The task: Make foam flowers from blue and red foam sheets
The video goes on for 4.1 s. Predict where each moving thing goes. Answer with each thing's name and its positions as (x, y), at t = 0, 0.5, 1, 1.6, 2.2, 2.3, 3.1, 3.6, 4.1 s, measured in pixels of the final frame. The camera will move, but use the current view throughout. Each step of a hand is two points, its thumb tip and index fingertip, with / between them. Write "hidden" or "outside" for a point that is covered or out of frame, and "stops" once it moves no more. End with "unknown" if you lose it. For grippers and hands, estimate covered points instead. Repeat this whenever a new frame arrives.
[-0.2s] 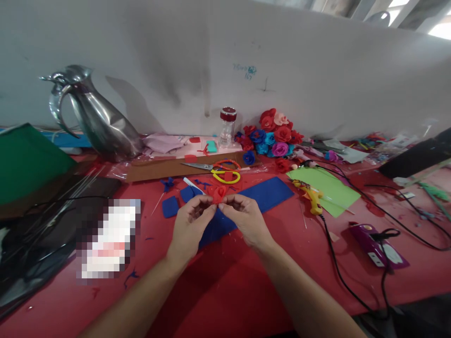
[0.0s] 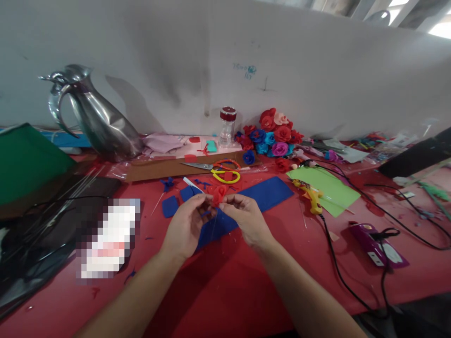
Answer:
left hand: (207, 199)/(211, 201) (215, 201)/(211, 203) (219, 206)/(212, 204) (219, 204)/(215, 203) (213, 199)/(209, 199) (216, 200)/(213, 203) (218, 204)/(219, 210) (220, 204)/(224, 205) (214, 201)/(219, 200)
right hand: (219, 206)/(220, 206) (220, 205)/(222, 205) (219, 208)/(220, 207) (220, 207)/(219, 209) (211, 214)/(209, 216) (212, 214)/(210, 218) (216, 218)/(212, 223) (213, 215)/(213, 226) (217, 212)/(209, 213)

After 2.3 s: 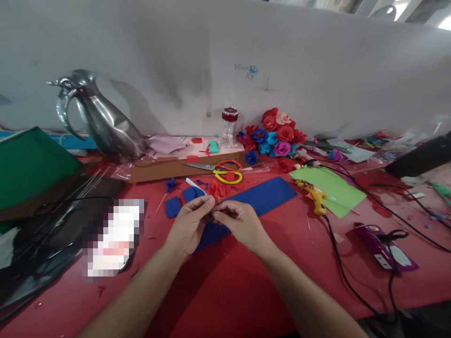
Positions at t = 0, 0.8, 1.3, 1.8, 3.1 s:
left hand: (217, 200)/(214, 203) (220, 204)/(221, 210) (221, 204)/(226, 206) (216, 201)/(221, 201) (221, 206)/(217, 212)

